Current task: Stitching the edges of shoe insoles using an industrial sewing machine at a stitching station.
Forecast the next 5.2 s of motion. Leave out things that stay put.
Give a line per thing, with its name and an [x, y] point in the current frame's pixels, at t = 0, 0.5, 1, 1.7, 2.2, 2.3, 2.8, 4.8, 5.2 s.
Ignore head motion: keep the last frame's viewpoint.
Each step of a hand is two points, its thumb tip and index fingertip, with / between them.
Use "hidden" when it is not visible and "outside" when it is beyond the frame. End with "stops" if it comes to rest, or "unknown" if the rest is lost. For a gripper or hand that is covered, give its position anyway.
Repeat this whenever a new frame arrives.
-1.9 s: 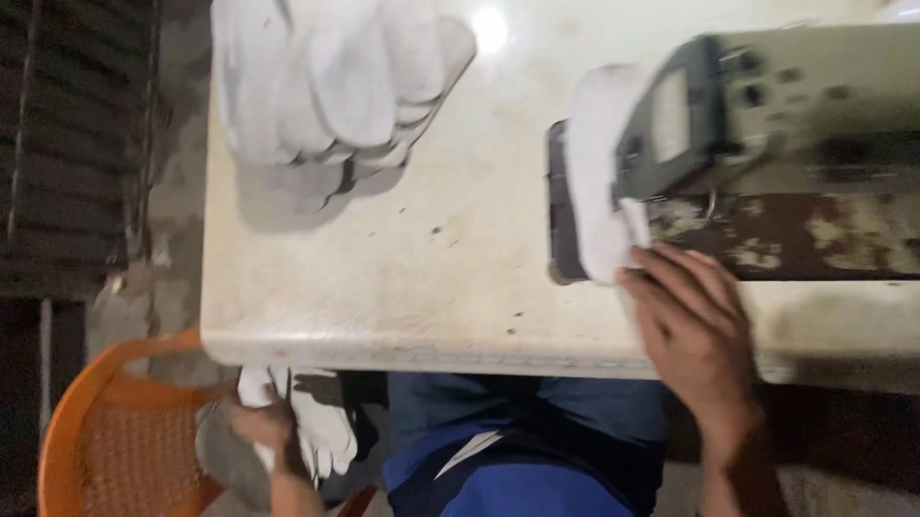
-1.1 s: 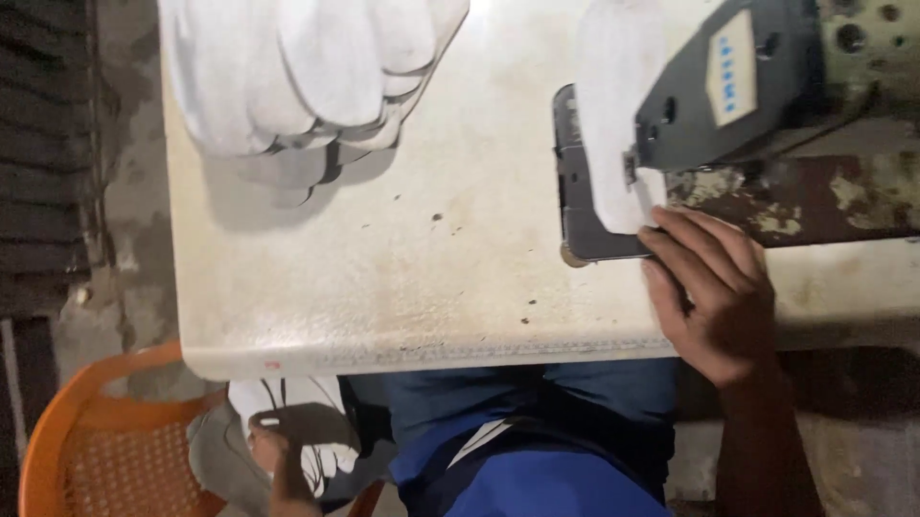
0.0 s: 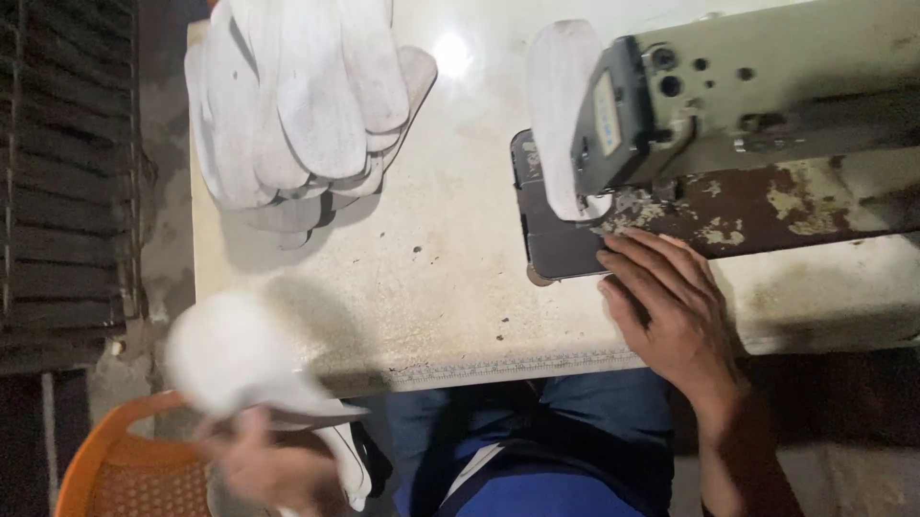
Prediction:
white shoe insole: [561, 121] [561, 121] [561, 121] [561, 121] [569, 30] [569, 24] [325, 21] [301, 94] [301, 94]
white shoe insole: [259, 373] [578, 335] [597, 315] [581, 295] [580, 284] [581, 282] [576, 260] [566, 198] [570, 197]
white shoe insole: hidden hidden hidden hidden hidden hidden hidden [244, 441] [250, 348]
left hand: [280, 405]/[254, 408] [565, 357]/[567, 316] [606, 342]/[598, 297] [512, 170]/[508, 154] [526, 101]/[527, 74] [531, 92]/[528, 83] [312, 80]/[279, 40] [244, 469]/[231, 463] [316, 416]/[312, 395]
right hand: [600, 284]/[600, 256] [631, 291]/[611, 254] [649, 282]/[621, 258] [636, 296]/[613, 272] [615, 310]/[605, 282] [613, 312]/[605, 283] [621, 307]/[604, 290] [608, 284]/[593, 274] [617, 289]/[602, 272]

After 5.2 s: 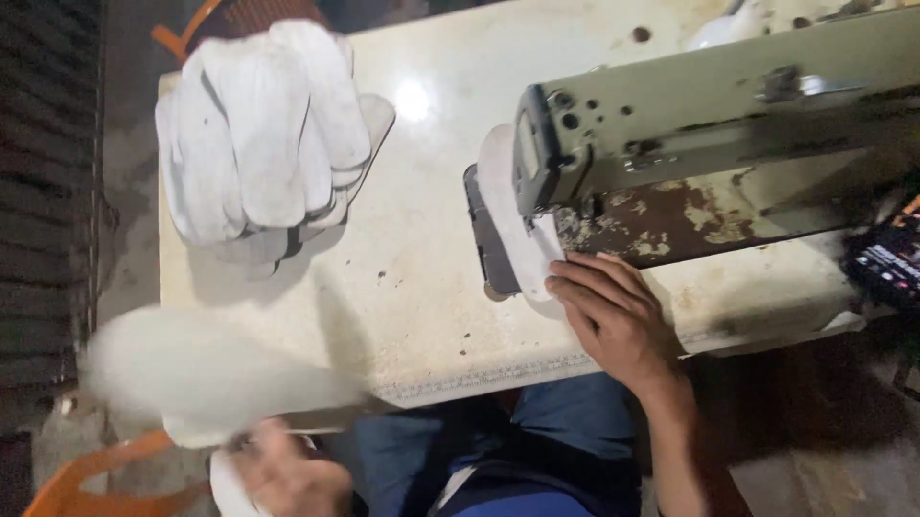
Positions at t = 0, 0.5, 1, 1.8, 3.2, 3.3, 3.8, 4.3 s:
white shoe insole: [520, 218] [515, 216] [515, 207] [509, 187] [509, 86] [509, 86] [513, 81] [431, 83]
white shoe insole: [216, 376] [525, 377] [557, 385] [569, 365] [555, 315] [557, 312] [552, 310] [547, 297]
left hand: [284, 441]/[280, 421] [517, 412]/[523, 390] [543, 411]/[549, 390] [553, 383]/[560, 364] [467, 184]/[454, 159] [463, 157]/[454, 136] [494, 123]/[489, 113] [421, 98]/[402, 82]
right hand: [563, 295]/[548, 280] [568, 293]/[557, 275] [573, 295]/[557, 271] [586, 292]/[561, 269] [588, 299]/[557, 283] [591, 298]/[559, 284] [599, 304]/[559, 290] [582, 316]/[558, 291]

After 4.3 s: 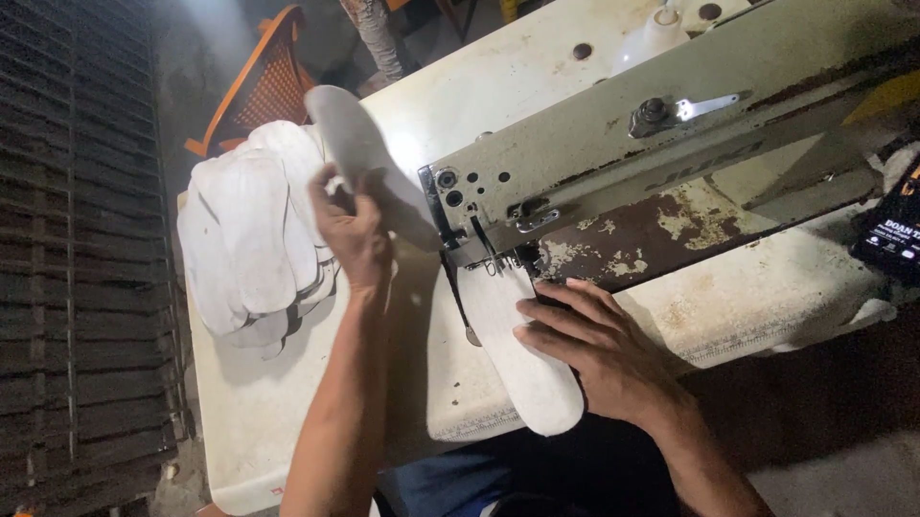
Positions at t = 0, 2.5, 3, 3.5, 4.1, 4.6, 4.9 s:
white shoe insole: [368, 164] [259, 231] stops
white shoe insole: [515, 342] [480, 275] [476, 273] [478, 265] [476, 260] [489, 270] [490, 268]
white shoe insole: hidden hidden hidden [252, 465] [526, 431] [552, 432] [554, 428]
right hand: [556, 354]/[521, 336] [543, 330]/[508, 320] [536, 330]/[507, 318] [538, 332]/[518, 310] [545, 321]/[528, 299] [546, 311]/[534, 292] [549, 310]/[533, 288]

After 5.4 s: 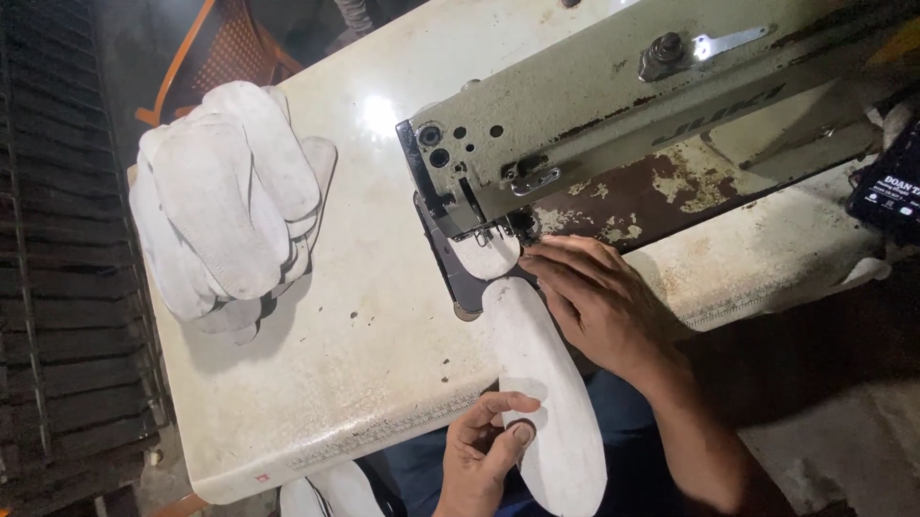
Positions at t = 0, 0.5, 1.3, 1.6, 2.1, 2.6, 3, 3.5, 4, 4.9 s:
white shoe insole: [477, 247] [426, 93] [426, 93] [426, 93] [426, 93] [410, 99] [388, 123] [252, 140] [260, 162] [260, 162]
white shoe insole: [546, 396] [546, 386] [532, 348] [535, 335] [527, 319] [517, 313] [510, 296] [497, 279] [484, 264] [457, 244]
left hand: [527, 419]/[536, 407] [528, 409]/[534, 395] [514, 372]/[515, 349] [516, 365]/[508, 314] [391, 185]/[384, 162] [388, 131]/[390, 122] [386, 149]/[351, 136] [255, 159]/[224, 145] outside [389, 484]/[372, 501]
right hand: [540, 281]/[522, 259] [549, 279]/[525, 260] [550, 294]/[517, 272] [541, 306]/[519, 296] [550, 297]/[519, 291] [540, 320]/[513, 292] [543, 321]/[519, 298] [538, 314]/[519, 298] [560, 306]/[522, 293] [526, 293]/[502, 286]

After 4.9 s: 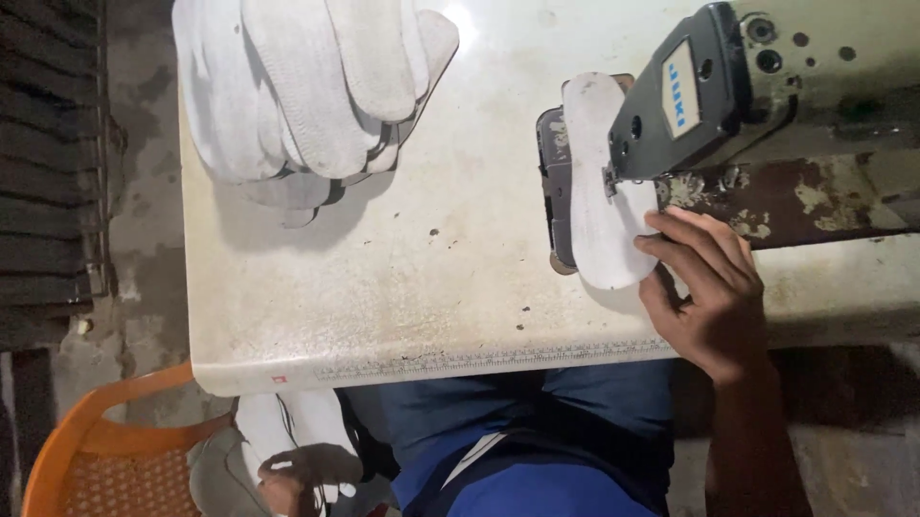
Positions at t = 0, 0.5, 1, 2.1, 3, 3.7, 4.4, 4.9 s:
white shoe insole: [604, 187] [601, 168] [599, 159] outside outside outside outside outside
white shoe insole: [264, 437] [231, 436] [142, 435] [613, 355] [654, 332] [655, 303] [647, 280] [642, 268]
right hand: [659, 261]/[639, 246] [653, 249]/[643, 236] [658, 251]/[657, 220] [696, 256]/[678, 232] [704, 255]/[684, 232] [686, 262]/[657, 242] [672, 278]/[655, 256] [658, 299]/[657, 254]

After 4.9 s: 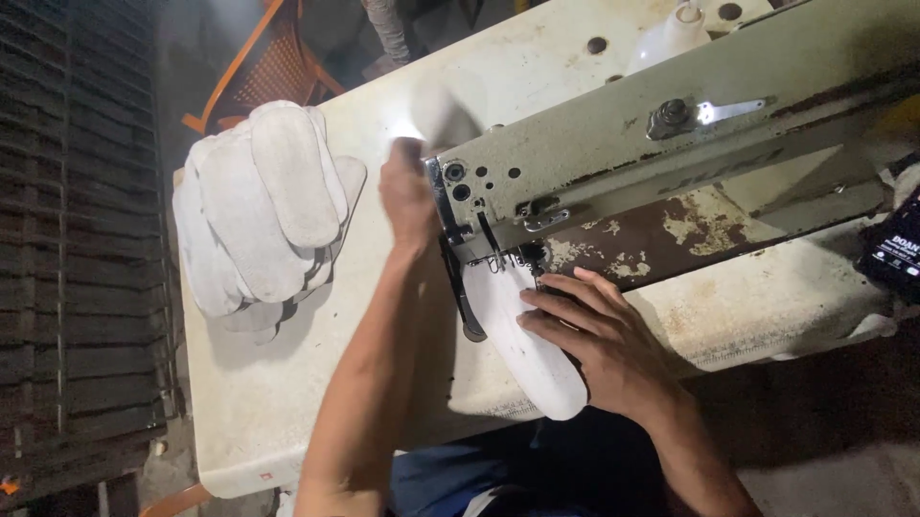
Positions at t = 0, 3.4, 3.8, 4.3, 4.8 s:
white shoe insole: [437, 121] [283, 189] stops
white shoe insole: [520, 333] [499, 285] [511, 280] [505, 275] [503, 272]
white shoe insole: hidden [393, 422] [495, 412] [533, 418] [541, 406]
left hand: [434, 152]/[430, 156] [375, 431]/[355, 401] [488, 431]/[491, 410] [523, 433]/[536, 416] [529, 420]/[539, 396]
right hand: [547, 357]/[524, 320] [536, 325]/[531, 306] [544, 322]/[536, 301] [547, 318]/[536, 300] [561, 320]/[535, 300]

